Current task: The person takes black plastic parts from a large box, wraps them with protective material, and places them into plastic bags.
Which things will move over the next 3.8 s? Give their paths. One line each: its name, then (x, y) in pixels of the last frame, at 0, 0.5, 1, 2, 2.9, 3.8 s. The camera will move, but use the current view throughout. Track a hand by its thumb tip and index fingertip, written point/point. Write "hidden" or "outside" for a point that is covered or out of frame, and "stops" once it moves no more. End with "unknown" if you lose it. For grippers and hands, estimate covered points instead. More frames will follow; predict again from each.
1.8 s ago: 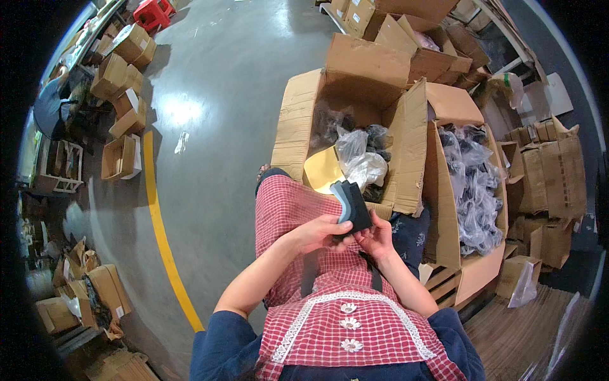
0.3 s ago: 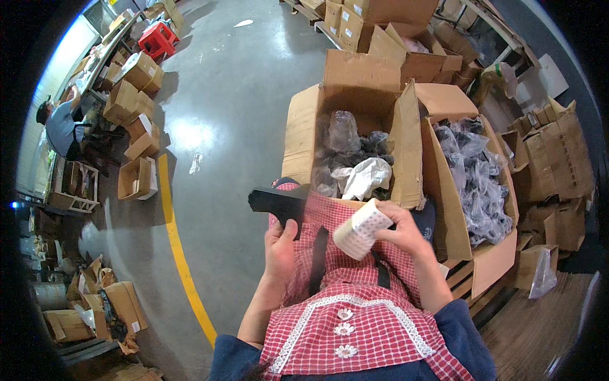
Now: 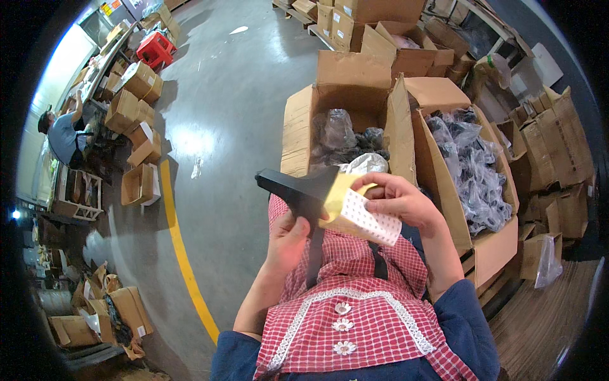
stack of black plastic corner pieces: (303, 192) (320, 246) (316, 234) (321, 219) (344, 216) (345, 216)
yellow-backed sticker sheet: (360, 211) (362, 266) (361, 258) (352, 257) (360, 266) (364, 268)
left hand: (300, 219)/(313, 205) (323, 268)/(335, 260) (324, 260)/(333, 248) (333, 240)/(341, 238) (353, 244)/(347, 244) (357, 243)/(350, 243)
right hand: (370, 208)/(355, 191) (366, 279)/(357, 263) (370, 267)/(362, 253) (367, 252)/(364, 245) (355, 217)/(377, 212) (364, 229)/(357, 217)

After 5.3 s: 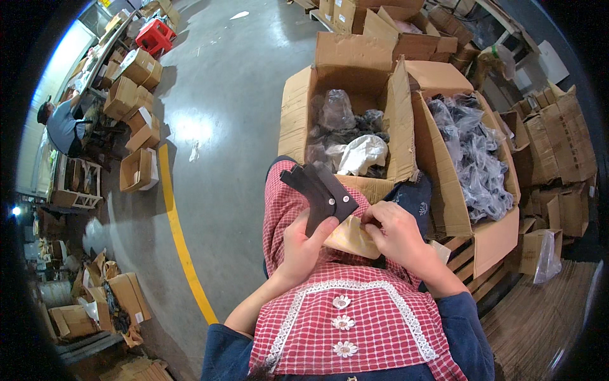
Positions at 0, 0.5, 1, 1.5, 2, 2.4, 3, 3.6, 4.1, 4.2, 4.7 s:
stack of black plastic corner pieces: (322, 194) (348, 202) (352, 205) (353, 212) (351, 216) (361, 223) (360, 234) (367, 231) (367, 210) (369, 200) (434, 172)
yellow-backed sticker sheet: (352, 238) (365, 247) (370, 253) (371, 256) (372, 258) (376, 263) (377, 263) (377, 263) (378, 257) (379, 249) (360, 157)
left hand: (332, 220)/(333, 212) (350, 228)/(347, 216) (354, 228)/(353, 226) (354, 232)/(350, 235) (357, 236)/(351, 239) (362, 242)/(352, 245) (362, 244)/(351, 247) (361, 247)/(357, 246) (362, 246)/(357, 235) (361, 240)/(362, 225) (362, 165)/(361, 126)
right hand: (371, 225)/(368, 218) (361, 196)/(364, 187) (357, 194)/(354, 148) (373, 215)/(366, 184) (366, 219)/(355, 202) (365, 208)/(355, 176) (368, 222)/(364, 215) (357, 201)/(353, 183) (356, 222)/(380, 183) (359, 210)/(384, 175) (445, 172)/(446, 173)

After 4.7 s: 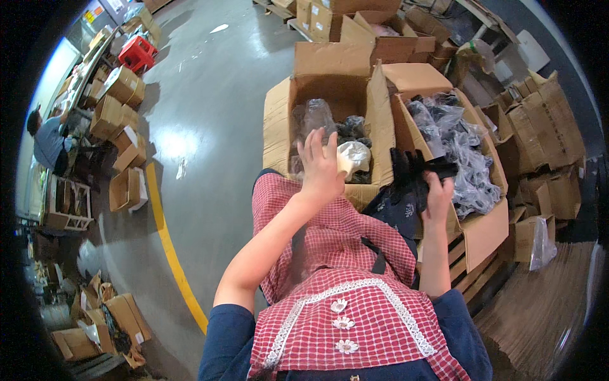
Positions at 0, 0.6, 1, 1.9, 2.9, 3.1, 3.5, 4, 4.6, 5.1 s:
stack of black plastic corner pieces: (416, 173) (372, 211) (369, 234) (364, 247) (347, 220) (349, 221) (356, 239) (342, 226) (324, 246) (326, 231)
yellow-backed sticker sheet: (341, 166) (316, 172) stops
left hand: (343, 174)/(339, 136) (346, 243)/(356, 189) (351, 234)/(359, 231) (344, 226)/(349, 234) (321, 215)/(329, 208) (320, 214)/(326, 210) (330, 219)/(342, 228) (319, 207)/(342, 218) (321, 221)/(339, 216) (313, 206)/(332, 213)
right hand: (427, 172)/(428, 174) (382, 202)/(374, 193) (383, 216)/(369, 203) (385, 237)/(372, 229) (370, 210)/(363, 208) (377, 211)/(371, 210) (386, 215)/(376, 213) (369, 209)/(356, 193) (340, 234)/(318, 222) (355, 249)/(353, 239)

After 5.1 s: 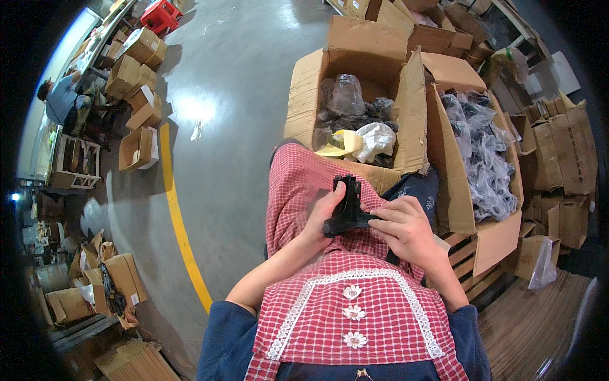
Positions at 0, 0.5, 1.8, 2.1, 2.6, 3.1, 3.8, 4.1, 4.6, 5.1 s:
stack of black plastic corner pieces: (348, 210) (348, 210) (359, 213) (359, 213) (375, 201) (361, 199) (350, 205) (351, 201) (367, 189) (401, 177)
left hand: (338, 181)/(356, 191) (339, 184)/(355, 197) (345, 188)/(365, 193) (342, 188)/(364, 196) (340, 189)/(366, 194) (341, 190)/(363, 191) (350, 210)/(358, 203) (351, 209)/(358, 201) (358, 212)/(355, 191) (337, 123)/(338, 120)
right hand: (376, 233)/(376, 222) (382, 228)/(380, 219) (369, 186)/(361, 174) (361, 188)/(356, 168) (375, 190)/(362, 175) (382, 184)/(378, 175) (363, 217)/(364, 179) (364, 209)/(370, 177) (382, 190)/(381, 182) (411, 182)/(406, 178)

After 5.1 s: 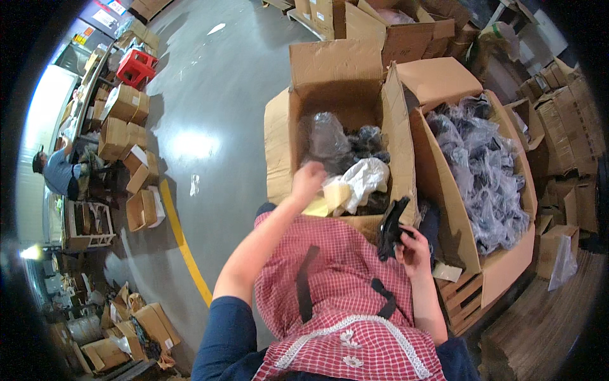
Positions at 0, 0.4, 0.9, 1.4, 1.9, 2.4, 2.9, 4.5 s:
stack of black plastic corner pieces: (393, 230) (384, 238) (409, 237) (470, 252) (433, 273) (420, 318) (396, 329) hidden
clear plastic bag: (325, 135) (328, 142) (391, 196) (436, 287) (419, 323) (406, 337) (390, 336) (386, 331)
left hand: (320, 173)/(321, 167) (330, 175)/(329, 171) (357, 180)/(362, 175) (390, 275)/(400, 274) (369, 294)/(386, 297) (368, 283)/(367, 292) (404, 268)/(396, 273) (398, 324)/(412, 318)
right hand: (403, 234)/(399, 227) (396, 240)/(394, 234) (421, 244)/(418, 234) (481, 268)/(497, 251) (447, 283)/(456, 264) (437, 322)/(436, 304) (403, 326)/(393, 311) (380, 319)/(376, 301)

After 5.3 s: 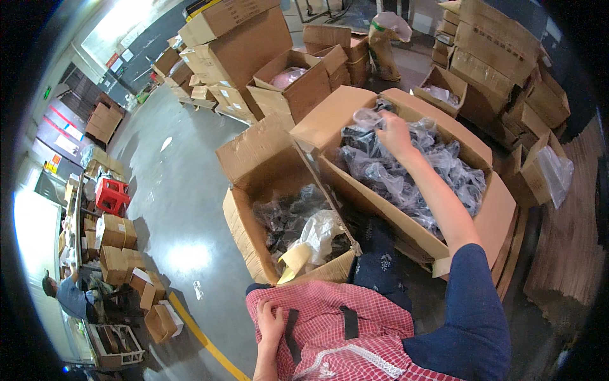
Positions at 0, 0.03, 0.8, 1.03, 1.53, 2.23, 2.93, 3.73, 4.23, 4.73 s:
clear plastic bag: (367, 124) (362, 125) (356, 143) (360, 131) (352, 134) stops
clear plastic bag: hidden hidden hidden hidden hidden hidden (283, 213) (308, 246) (312, 243) (321, 241)
bunch of black plastic parts: hidden hidden hidden hidden hidden hidden (287, 212) (315, 242) stops
left hand: (281, 310)/(276, 304) (282, 310)/(277, 305) (291, 302)/(289, 300) (288, 301)/(279, 293) (288, 299)/(284, 293) (280, 297)/(274, 289) (284, 299)/(281, 293) (312, 259)/(304, 251) (308, 262)/(307, 254) (305, 264)/(302, 259)
right hand: (378, 130)/(376, 120) (374, 129)/(371, 121) (364, 148)/(364, 133) (366, 131)/(370, 122) (295, 231)/(291, 226) (280, 216)/(280, 206) (286, 218)/(281, 207) (319, 253)/(316, 255) (324, 238)/(326, 233) (329, 224)/(329, 221)

